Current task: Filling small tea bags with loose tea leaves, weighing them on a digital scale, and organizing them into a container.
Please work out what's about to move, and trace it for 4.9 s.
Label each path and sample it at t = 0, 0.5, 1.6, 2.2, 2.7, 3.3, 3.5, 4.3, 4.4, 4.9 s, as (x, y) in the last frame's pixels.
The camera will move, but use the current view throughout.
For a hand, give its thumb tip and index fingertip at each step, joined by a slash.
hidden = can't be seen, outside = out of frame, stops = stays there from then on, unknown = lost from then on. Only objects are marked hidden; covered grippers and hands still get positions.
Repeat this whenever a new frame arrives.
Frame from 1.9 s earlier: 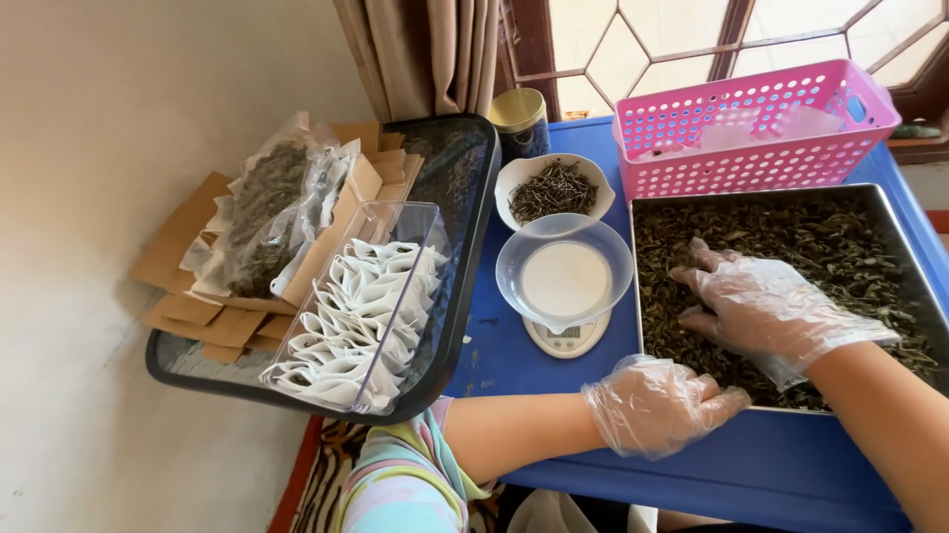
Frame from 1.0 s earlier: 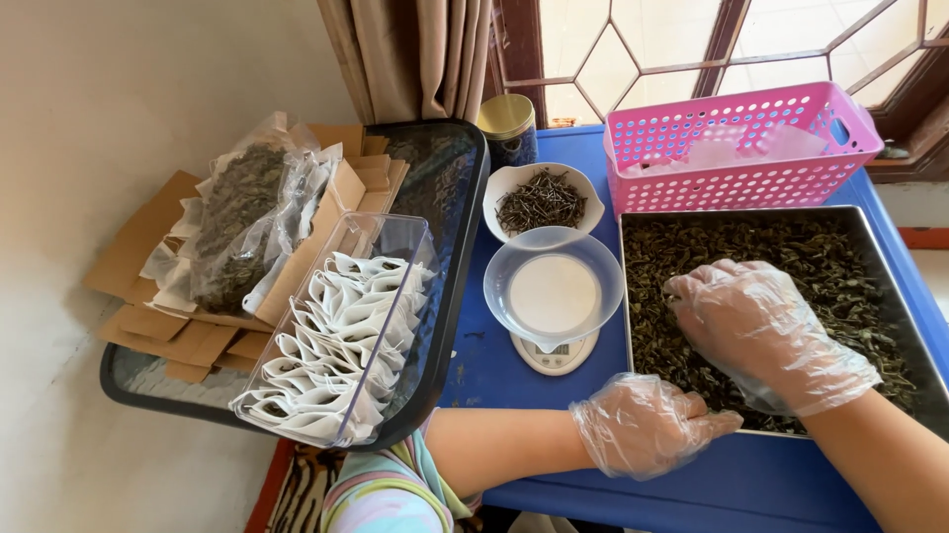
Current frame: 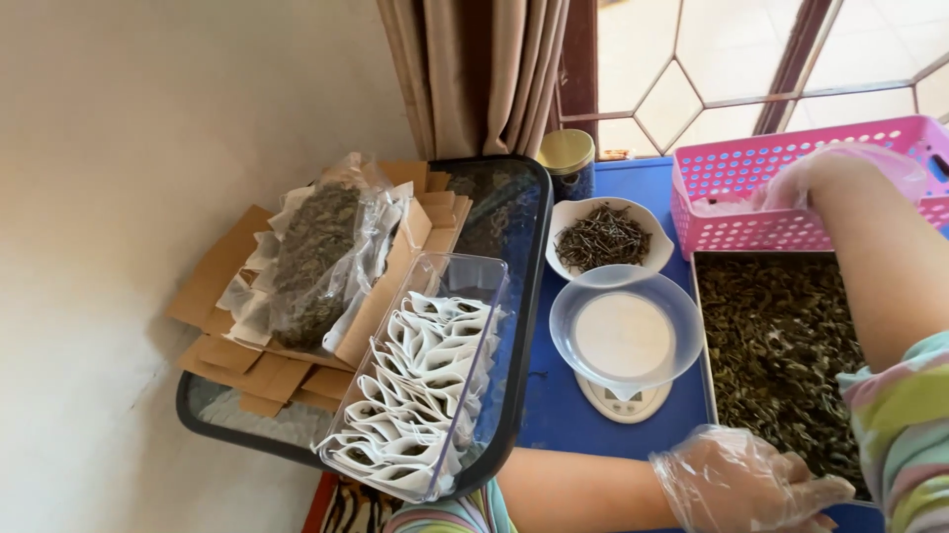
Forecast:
white drawstring tea bag: hidden hidden (891, 188) (850, 301) (834, 344) (834, 344) (830, 346) (801, 321) (797, 318) (837, 289)
white drawstring tea bag: hidden hidden (861, 170) (731, 304) stops
left hand: (816, 530)/(854, 480) outside/(857, 484) (827, 522)/(849, 477) (834, 520)/(855, 477) (832, 518)/(853, 474) (827, 529)/(852, 478) (832, 522)/(853, 476) (837, 356)/(848, 338) (818, 339)/(825, 317) (810, 336)/(773, 294)
right hand: (761, 169)/(758, 162) (754, 178)/(785, 181) (934, 165)/(946, 156) (891, 297)/(881, 261) (886, 270)/(887, 263) (833, 260)/(830, 207) (817, 352)/(838, 313) (815, 338)/(818, 336) (805, 327)/(807, 313) (856, 295)/(826, 320)

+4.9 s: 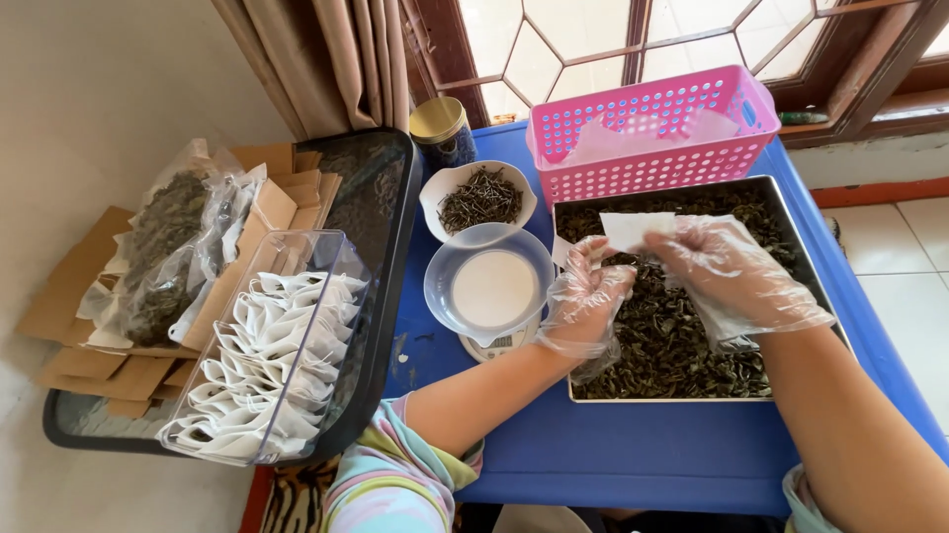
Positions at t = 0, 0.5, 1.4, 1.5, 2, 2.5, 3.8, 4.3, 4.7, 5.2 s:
white drawstring tea bag: (636, 231) (615, 251) (622, 226) (625, 231) (623, 235) (622, 238) (610, 247) (625, 241) (621, 241) (619, 249)
left hand: (631, 276)/(606, 242) (626, 267)/(624, 255) (622, 263)/(618, 260) (621, 263)/(619, 264) (622, 267)/(623, 268) (612, 267)/(615, 266) (627, 268)/(619, 266) (622, 269)/(622, 263) (622, 272)/(621, 266) (622, 272)/(617, 271)
right hand: (649, 235)/(638, 260) (633, 242)/(635, 254) (640, 224)/(636, 247) (636, 233)/(639, 253) (630, 257)/(634, 267) (632, 268)/(636, 263) (636, 258)/(633, 262) (632, 264)/(631, 277) (630, 261)/(632, 269) (624, 272)/(628, 286)

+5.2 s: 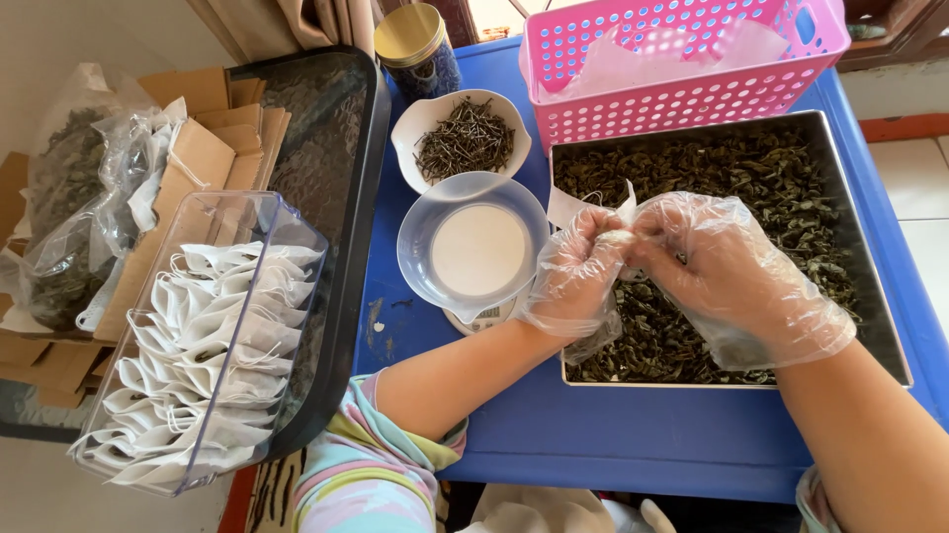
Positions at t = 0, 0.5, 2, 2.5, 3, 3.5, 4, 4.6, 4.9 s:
white drawstring tea bag: (626, 212) (622, 210) (619, 213) (630, 232) (634, 226) (640, 239) (622, 227) (638, 235) (628, 239)
left hand: (628, 238)/(621, 236) (627, 240)/(620, 235) (630, 230)/(629, 238) (634, 243)/(629, 254) (639, 245)/(643, 259) (636, 250)/(636, 263) (617, 240)/(621, 248) (620, 246)/(636, 243) (619, 251)/(636, 248)
right hand: (631, 243)/(635, 258) (633, 238)/(633, 243) (641, 204)/(643, 224) (646, 225)/(637, 220) (650, 229)/(640, 217) (653, 226)/(641, 215) (656, 236)/(640, 232) (626, 269)/(607, 257) (652, 289)/(612, 253)

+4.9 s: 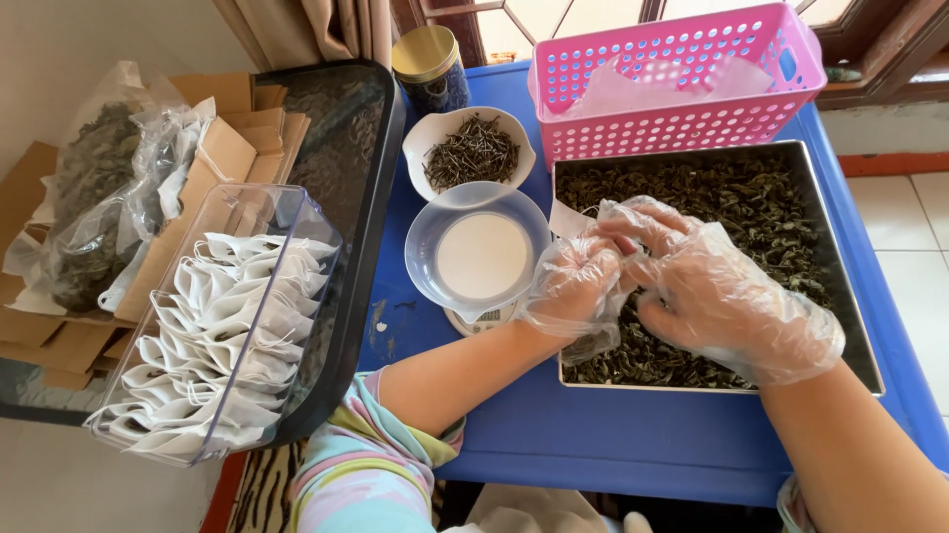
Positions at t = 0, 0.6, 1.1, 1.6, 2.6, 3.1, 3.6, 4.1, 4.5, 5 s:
white drawstring tea bag: (626, 247) (631, 248) (619, 254) (613, 259) (610, 253) (617, 255) (618, 258) (617, 256) (613, 257) (608, 257)
pinch of dried tea leaves: hidden hidden hidden hidden hidden (665, 204) (645, 225) (639, 236) (630, 244) (615, 250)
left hand: (617, 259)/(633, 257) (628, 268)/(625, 231) (648, 265)/(635, 243) (632, 235)/(622, 234) (632, 260)/(624, 242) (640, 263)/(627, 252) (639, 262)/(632, 239) (641, 263)/(637, 245) (640, 259)/(631, 241) (630, 267)/(629, 245)
right hand: (647, 294)/(611, 259) (662, 259)/(623, 241) (638, 251)/(633, 255) (625, 252)/(638, 263) (630, 272)/(644, 264) (668, 221)/(677, 201) (661, 235)/(660, 216) (657, 234)/(654, 225) (660, 228)/(651, 234) (638, 252)/(627, 242)

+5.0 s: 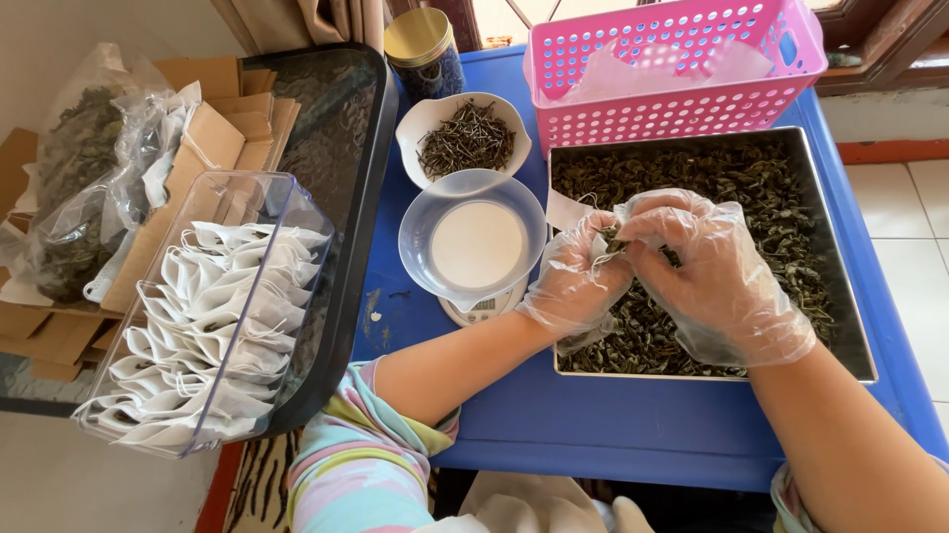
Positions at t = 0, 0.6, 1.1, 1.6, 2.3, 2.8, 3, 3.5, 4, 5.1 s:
white drawstring tea bag: (605, 247) (615, 247) (614, 245) (615, 246) (612, 247) (611, 248) (615, 246) (625, 228) (627, 233) (624, 240)
left hand: (628, 257)/(627, 235) (634, 260)/(634, 235) (634, 260)/(634, 237) (635, 260)/(633, 235) (636, 265)/(633, 233) (630, 266)/(634, 238) (643, 264)/(633, 242) (638, 236)/(627, 198) (628, 233)/(647, 215) (625, 223)/(633, 211)
right hand: (636, 242)/(625, 232) (652, 223)/(637, 228) (641, 224)/(642, 230) (641, 227)/(634, 224) (633, 230)/(631, 231) (669, 245)/(629, 243) (651, 239)/(625, 245) (655, 226)/(639, 217) (635, 228)/(638, 217) (624, 249)/(606, 249)

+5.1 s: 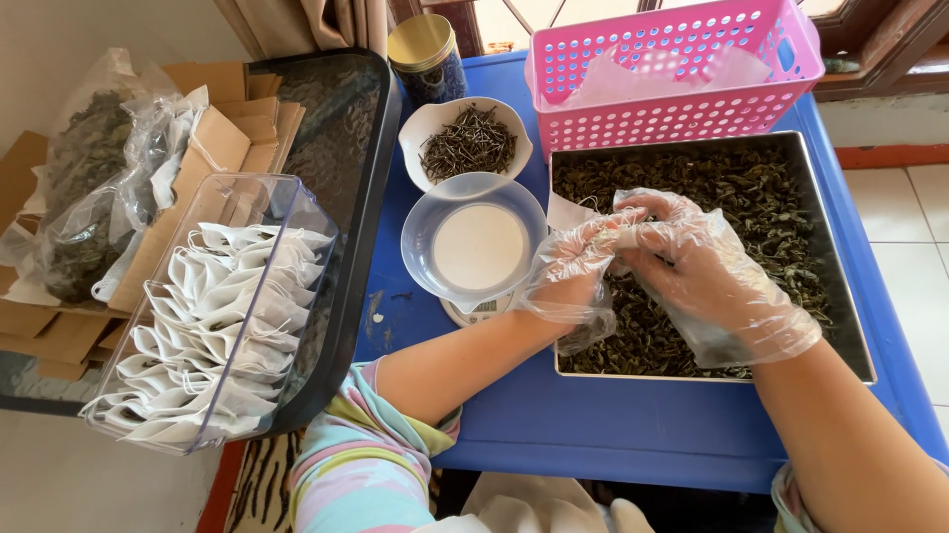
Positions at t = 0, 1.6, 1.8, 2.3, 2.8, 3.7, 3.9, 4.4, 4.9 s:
white drawstring tea bag: (624, 240) (624, 228) (617, 236) (614, 237) (621, 241) (604, 230) (602, 231) (607, 241) (614, 250)
left hand: (625, 223)/(632, 211) (618, 228)/(626, 241) (614, 227)/(621, 233) (619, 231)/(618, 222) (637, 254)/(644, 238) (637, 247)/(628, 236) (631, 247)/(624, 232) (632, 256)/(622, 233) (639, 265)/(627, 249)
right hand: (624, 249)/(606, 249) (634, 234)/(649, 247) (637, 232)/(630, 233) (632, 232)/(634, 231) (649, 231)/(636, 240) (622, 292)/(630, 255) (636, 270)/(652, 261) (667, 213)/(664, 194) (667, 228)/(662, 207)

